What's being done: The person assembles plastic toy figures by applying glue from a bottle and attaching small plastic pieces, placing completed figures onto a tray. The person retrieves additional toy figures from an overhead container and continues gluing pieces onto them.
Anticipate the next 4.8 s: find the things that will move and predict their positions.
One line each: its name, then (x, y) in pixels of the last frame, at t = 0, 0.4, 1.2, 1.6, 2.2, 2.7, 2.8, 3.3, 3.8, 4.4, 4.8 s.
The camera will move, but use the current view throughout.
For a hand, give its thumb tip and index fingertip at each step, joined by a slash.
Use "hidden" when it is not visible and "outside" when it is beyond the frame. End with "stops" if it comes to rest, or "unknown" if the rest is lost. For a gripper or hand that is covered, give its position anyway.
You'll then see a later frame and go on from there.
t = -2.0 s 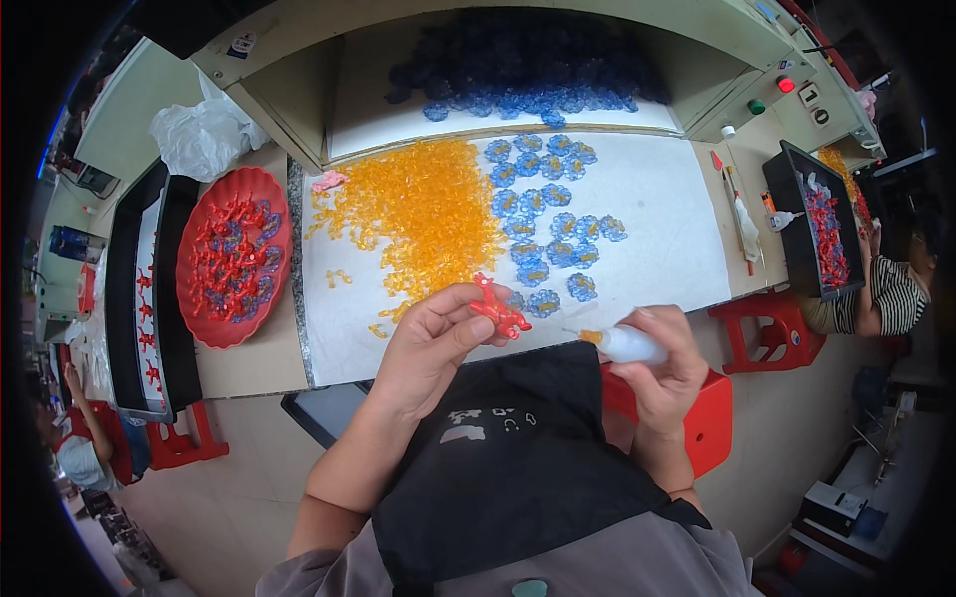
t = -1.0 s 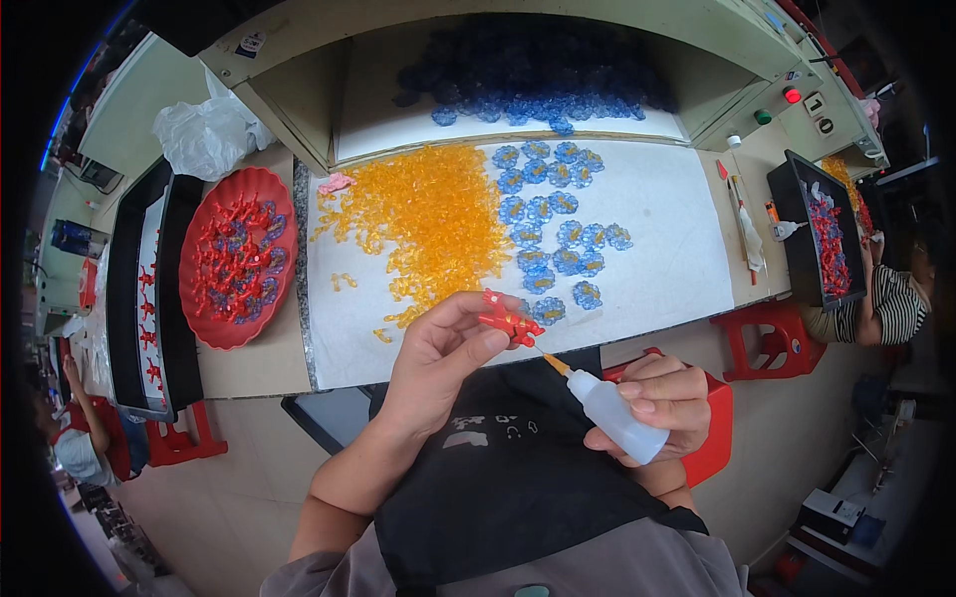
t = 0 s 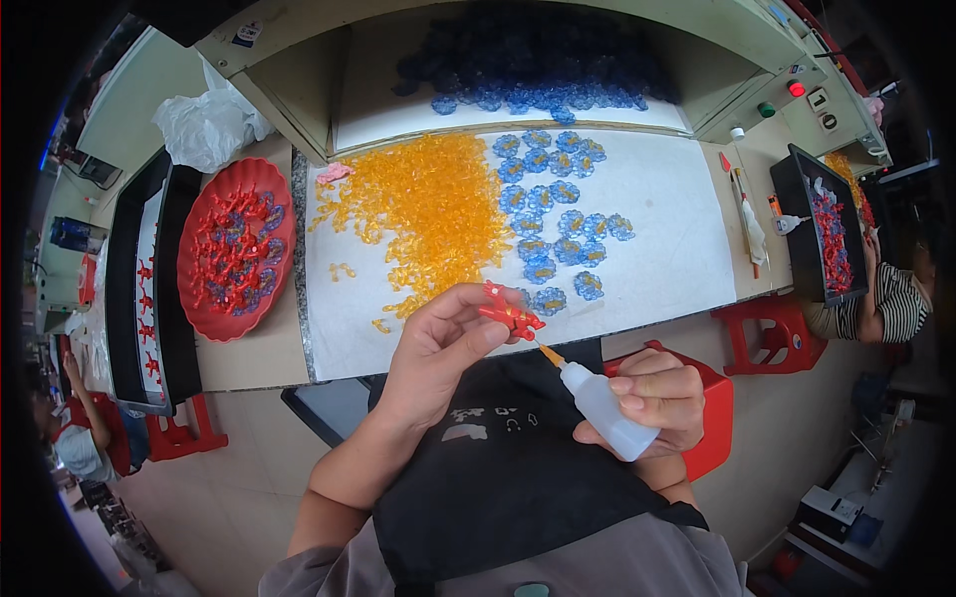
white glue bottle with needle tip: (611, 413) (607, 416) (641, 413) (622, 408) (625, 405) (678, 278) (648, 270) (674, 253) (679, 333) (676, 380) (673, 400)
red toy figure: (514, 316) (514, 318) (513, 314) (514, 317) (516, 310) (421, 246) (424, 248) (436, 248) (523, 298) (563, 337) (572, 338)
blue plastic base with yellow peg: (620, 227) (620, 227) (620, 227) (620, 227) (620, 227) (620, 227) (620, 227) (656, 235) (631, 333) (595, 387) (590, 385)
left hand: (503, 329)/(511, 297) (504, 331)/(512, 300) (497, 320)/(509, 294) (495, 320)/(513, 294) (495, 313)/(513, 290) (406, 257)/(418, 233) (408, 258)/(419, 234) (420, 255)/(434, 234) (503, 300)/(523, 276) (543, 334)/(568, 314) (555, 341)/(576, 324)
right hand: (563, 436)/(624, 406) (561, 434)/(622, 405) (584, 442)/(659, 406) (569, 430)/(640, 400) (581, 426)/(649, 396) (654, 278)/(659, 254) (639, 268)/(638, 238) (649, 255)/(652, 231) (626, 339)/(645, 318) (606, 379)/(621, 362) (608, 376)/(612, 370)

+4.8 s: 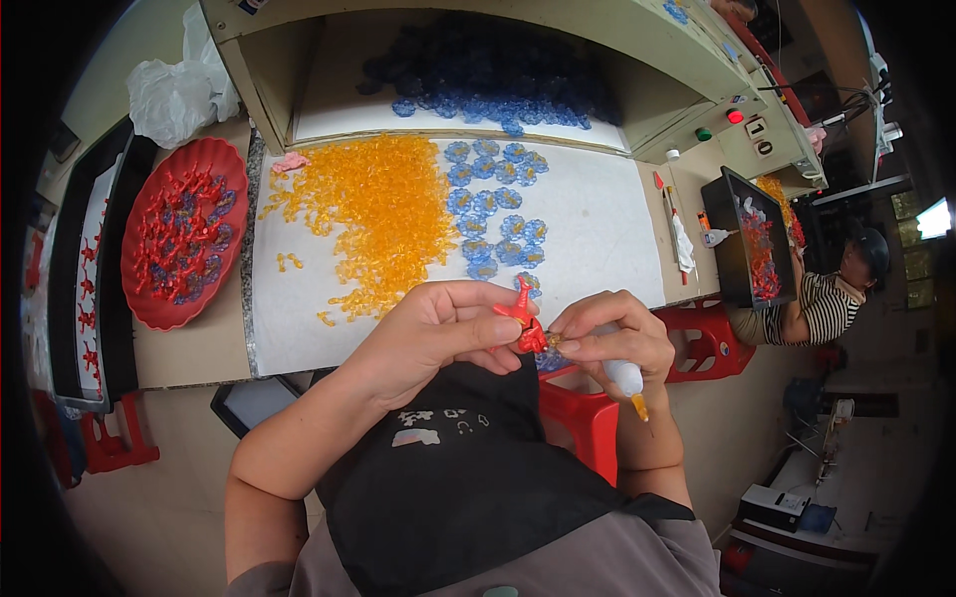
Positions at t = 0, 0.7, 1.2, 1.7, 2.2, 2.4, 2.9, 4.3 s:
white glue bottle with needle tip: (623, 375) (619, 386) (602, 388) (589, 400) (610, 371) (611, 352) (601, 374) (605, 304)
red toy figure: (526, 321) (525, 321) (520, 318) (519, 321) (528, 315) (531, 311) (527, 316) (528, 290)
blue plastic base with yellow peg: (551, 355) (549, 358) (538, 355) (533, 358) (546, 356) (551, 350) (545, 356) (555, 319)
left hand: (512, 321)/(527, 310) (518, 323)/(525, 314) (516, 322)/(519, 316) (521, 325)/(521, 319) (527, 319)/(531, 312) (530, 315)/(534, 309) (523, 325)/(530, 313) (540, 300)/(538, 303)
right hand: (559, 358)/(565, 348) (571, 360)/(569, 341) (569, 358)/(563, 343) (560, 364)/(561, 352) (559, 359)/(562, 340) (556, 351)/(565, 327) (554, 361)/(560, 337) (557, 324)/(560, 299)

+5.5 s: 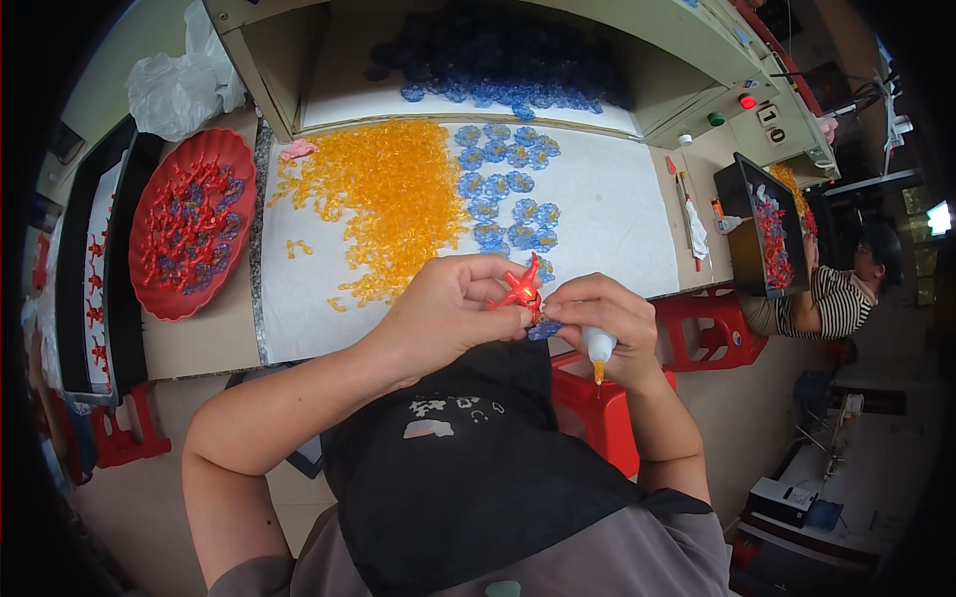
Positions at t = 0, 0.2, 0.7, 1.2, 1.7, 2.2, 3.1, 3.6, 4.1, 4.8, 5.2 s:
white glue bottle with needle tip: (599, 343) (617, 308) (574, 296) (582, 309) (559, 357) (560, 353) (465, 285) (559, 289) (558, 308) (635, 291) (660, 272)
red toy figure: (524, 290) (550, 277) (516, 289) (513, 283) (499, 291) (499, 286) (107, 184) (125, 170) (136, 163) hidden hidden
blue plastic base with yellow peg: (544, 327) (569, 308) (541, 309) (534, 313) (509, 332) (510, 328) (127, 182) hidden hidden hidden hidden
left hand: (528, 319)/(538, 287) (521, 294)/(526, 259) (495, 297)/(512, 269) (492, 308)/(482, 244) (502, 314)/(503, 273) (490, 308)/(494, 278) (113, 196)/(108, 182) (126, 180)/(123, 168) (137, 182)/(139, 164) (254, 292)/(268, 237) (345, 237)/(309, 194)
right hand: (552, 334)/(552, 313) (562, 315)/(572, 292) (553, 310)/(541, 292) (534, 321)/(542, 295) (515, 336)/(521, 317) (517, 332)/(520, 315) (423, 276)/(417, 235) (533, 279)/(535, 245) (530, 287)/(531, 261) (620, 290)/(639, 272) (649, 265)/(657, 251)

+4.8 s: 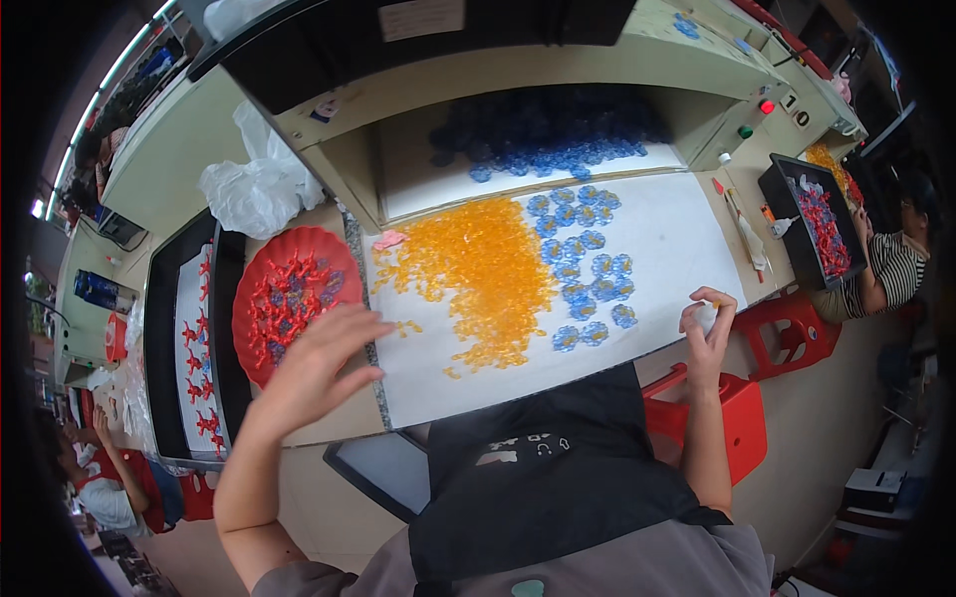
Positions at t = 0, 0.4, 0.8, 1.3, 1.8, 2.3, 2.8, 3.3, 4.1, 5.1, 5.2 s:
white glue bottle with needle tip: (702, 316) (724, 291) (704, 304) (689, 317) (707, 320) (710, 321) (717, 324) (695, 323) (679, 324) (713, 253) (713, 253)
pile of yellow plastic pieces: (481, 272) (482, 268) (482, 271) (524, 262) (524, 262) (524, 262) (524, 262) (489, 265) (502, 243) stops
group of blue plastic bases: (583, 261) (583, 261) (583, 261) (582, 249) (594, 245) (619, 253) (621, 230) (625, 239) stops
left hand: (376, 372)/(383, 325) (442, 312)/(402, 278) (440, 274)/(405, 245) (613, 330)/(606, 280) (593, 225)/(566, 190) (627, 235)/(604, 201) (642, 284)/(632, 237) (515, 341)/(486, 283) (563, 305)/(563, 262) (453, 271)/(448, 244) (409, 238)/(413, 200)
right hand: (689, 318)/(702, 298) (712, 287)/(716, 272) (685, 302)/(693, 282) (666, 316)/(673, 296) (686, 317)/(690, 301) (688, 320)/(693, 303) (695, 322)/(701, 306) (673, 324)/(678, 304) (656, 324)/(661, 304) (717, 246)/(735, 230) (756, 248)/(779, 232)

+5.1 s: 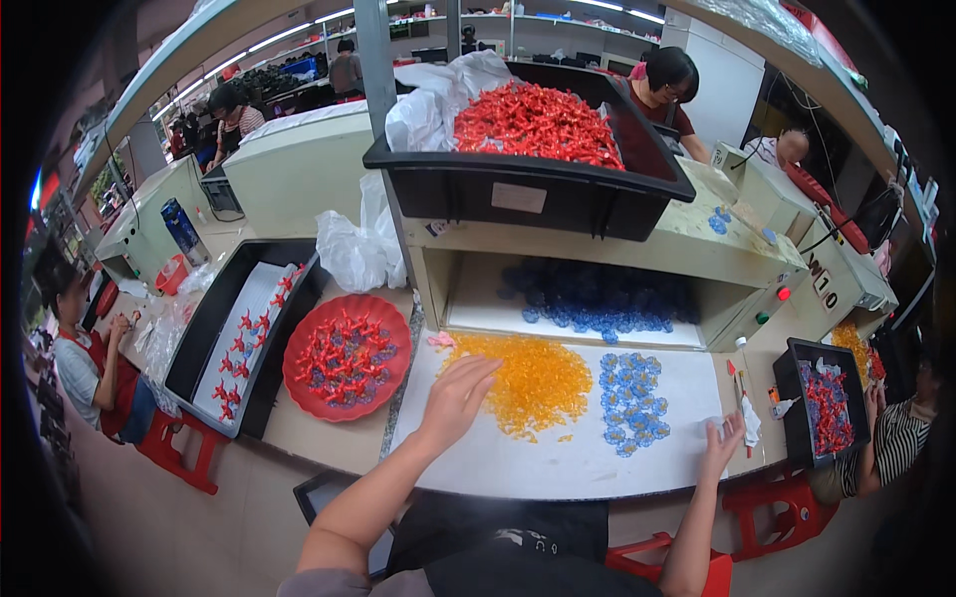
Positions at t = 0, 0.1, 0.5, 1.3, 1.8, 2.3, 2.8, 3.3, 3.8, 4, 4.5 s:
handful of red toy figures: hidden hidden (550, 106) (531, 127) (513, 156) (477, 217) (463, 391) (468, 411) (462, 407) (483, 411) (470, 409)
left hand: (492, 380)/(496, 361) (476, 341)/(488, 318) (517, 132)/(522, 81) (536, 152)/(533, 129) (536, 71)/(545, 66) (507, 204)/(535, 155) (462, 417)/(449, 367) (457, 439)/(453, 385) (504, 452)/(517, 436) (488, 431)/(496, 417) (491, 441)/(497, 418)
right hand: (716, 425)/(736, 413) (744, 427)/(769, 414) (580, 123)/(585, 93) (519, 99)/(533, 112) (533, 11)/(535, 20) (483, 87)/(499, 77) (456, 394)/(476, 375) (488, 407)/(503, 383) (714, 466)/(730, 459) (714, 453)/(742, 443) (707, 445)/(721, 437)

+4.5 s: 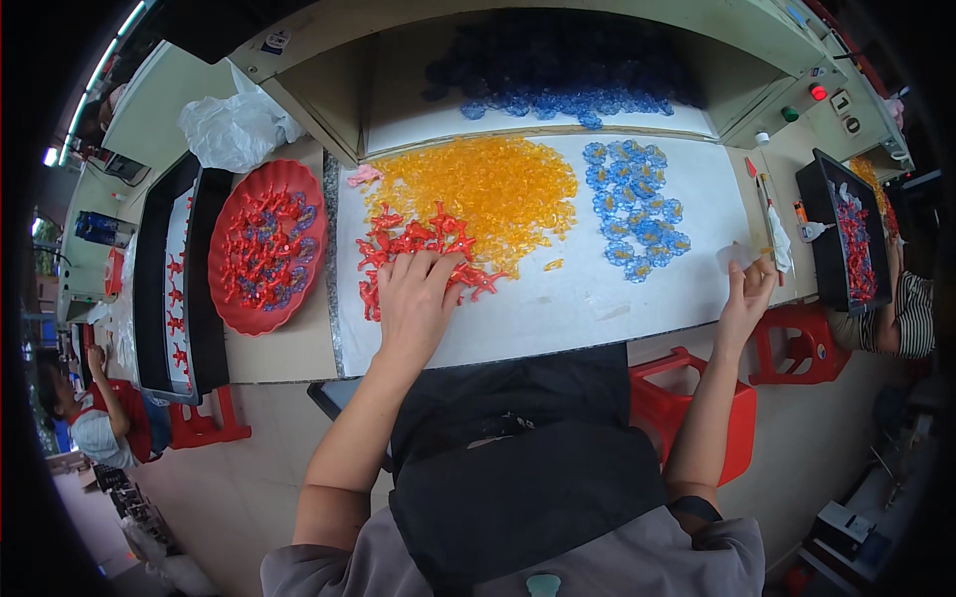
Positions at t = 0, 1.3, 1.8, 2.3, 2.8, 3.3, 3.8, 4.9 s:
white glue bottle with needle tip: (735, 257) (646, 429) (629, 425) (624, 421) (637, 416) (645, 412) (725, 302) (671, 351)
red toy figure: hidden (533, 322) (533, 322) (533, 323) (534, 322) (538, 321) (465, 273) (556, 325)
blue plastic base with yellow peg: (677, 243) (677, 243) (677, 243) (677, 243) (677, 243) (677, 243) (677, 243) (599, 362)
left hand: (456, 289)/(454, 257) (526, 339)/(524, 304) unknown
right hand: (736, 265)/(752, 256) (602, 468)/(676, 429) (577, 454)/(655, 427) (576, 449)/(648, 423) (581, 446)/(659, 419) (591, 435)/(662, 409) (702, 291)/(710, 276) (618, 358)/(624, 344)

